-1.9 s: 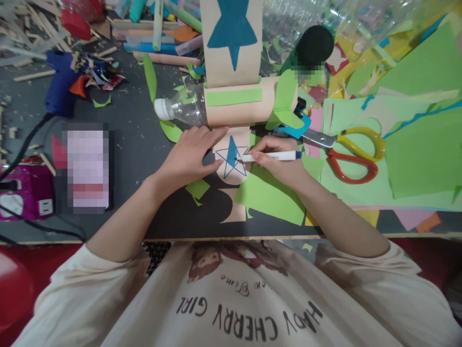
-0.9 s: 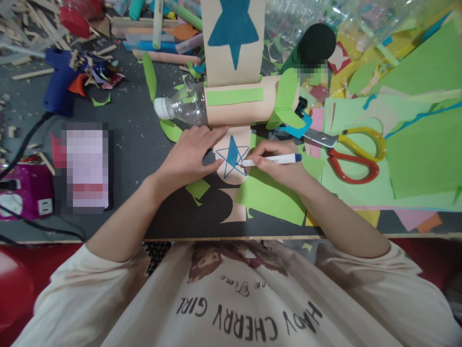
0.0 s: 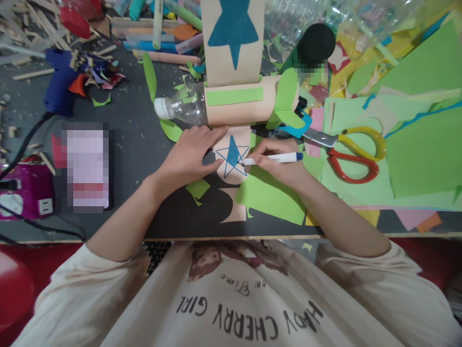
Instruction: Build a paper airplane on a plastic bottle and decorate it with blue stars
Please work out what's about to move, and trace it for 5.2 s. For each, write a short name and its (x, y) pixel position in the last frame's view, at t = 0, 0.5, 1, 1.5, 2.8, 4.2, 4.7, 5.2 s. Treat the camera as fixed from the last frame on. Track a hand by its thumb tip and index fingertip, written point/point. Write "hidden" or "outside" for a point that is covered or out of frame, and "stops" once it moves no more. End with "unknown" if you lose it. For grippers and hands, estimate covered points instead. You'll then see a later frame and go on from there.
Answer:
white marker with blue end: (271, 159) (272, 156) (273, 156) (274, 155) (260, 169) (259, 171) (260, 169) (259, 174)
right hand: (247, 157)/(251, 166) (252, 153)/(255, 162) (253, 154)/(255, 164) (257, 153)/(257, 163) (241, 165)/(242, 167) (238, 171)/(241, 178) (239, 165)/(243, 173) (238, 174)/(243, 183)

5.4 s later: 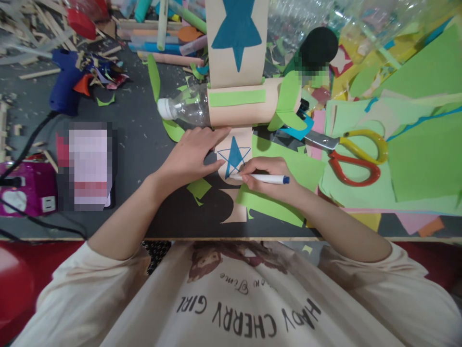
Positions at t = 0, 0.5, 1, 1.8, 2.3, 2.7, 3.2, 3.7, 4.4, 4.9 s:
white marker with blue end: (259, 177) (259, 176) (261, 174) (262, 174) (263, 173) (264, 174) (265, 172) (266, 172) (274, 159) (269, 160)
right hand: (239, 178)/(241, 185) (240, 174)/(242, 182) (241, 171)/(246, 180) (241, 172)/(248, 181) (242, 170)/(249, 180) (242, 169)/(249, 178) (243, 167)/(249, 178) (246, 166)/(250, 177) (242, 160)/(246, 162) (239, 162)/(250, 170)

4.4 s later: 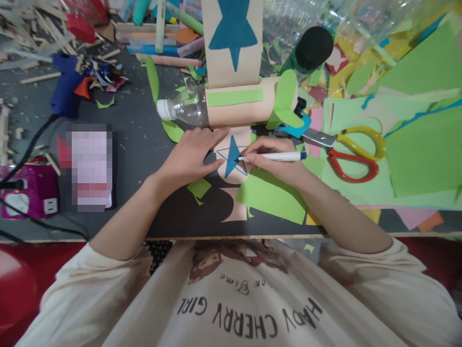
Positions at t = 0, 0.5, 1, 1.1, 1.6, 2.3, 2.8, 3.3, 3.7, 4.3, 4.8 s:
right hand: (242, 159)/(245, 161) (239, 161)/(250, 169) (239, 162)/(250, 170) (240, 161)/(250, 169) (242, 159)/(251, 168) (244, 158)/(254, 167) (246, 155)/(255, 165) (243, 161)/(256, 171) (248, 148)/(254, 156) (249, 154)/(257, 165) (249, 160)/(261, 168)

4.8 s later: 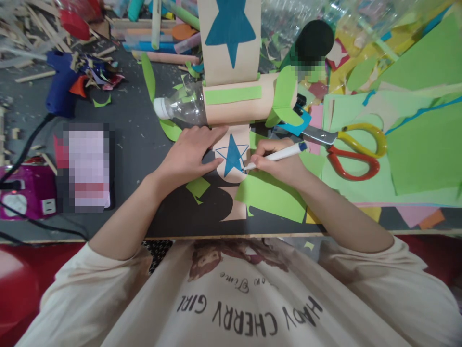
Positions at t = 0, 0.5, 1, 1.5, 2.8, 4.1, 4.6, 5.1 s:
white marker with blue end: (274, 157) (274, 153) (274, 156) (277, 151) (275, 152) (275, 156) (287, 141) (271, 144)
left hand: (223, 156)/(226, 131) (222, 156)/(227, 131) (222, 156)/(226, 131) (222, 156)/(227, 131) (223, 156)/(227, 131) (223, 156)/(226, 132) (222, 157)/(229, 139) (221, 156)/(228, 143)
right hand: (248, 158)/(260, 166) (248, 151)/(258, 161) (249, 157)/(259, 165) (250, 150)/(259, 160) (250, 152)/(260, 161) (251, 160)/(267, 166) (256, 136)/(261, 147) (246, 144)/(247, 147)

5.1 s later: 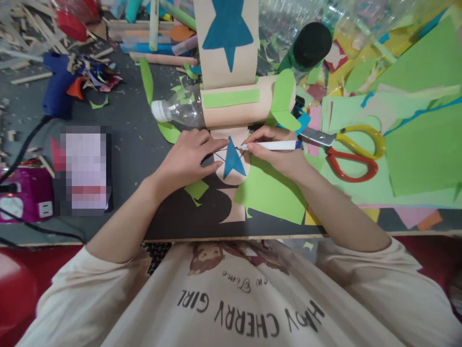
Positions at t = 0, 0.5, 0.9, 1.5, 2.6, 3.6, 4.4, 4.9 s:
right hand: (244, 146)/(246, 149) (246, 148)/(250, 154) (245, 144)/(250, 148) (247, 146)/(251, 152) (248, 146)/(252, 151) (249, 144)/(256, 151) stops

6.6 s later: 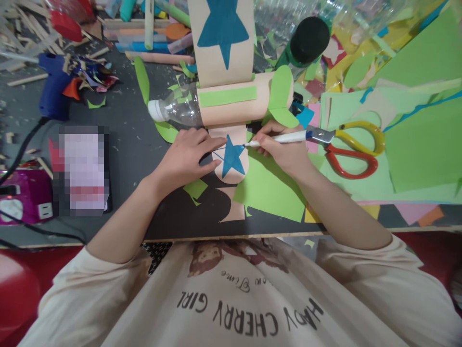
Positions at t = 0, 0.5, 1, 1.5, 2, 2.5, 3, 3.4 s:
white marker with blue end: (278, 140) (279, 140) (280, 139) (280, 140) (270, 145) (245, 148) stops
right hand: (254, 139)/(258, 147) (255, 139)/(258, 147) (255, 136)/(259, 144) (256, 136)/(260, 144) (241, 145)/(244, 146) (225, 148)/(228, 150) (224, 150)/(226, 152) (225, 151)/(226, 153)

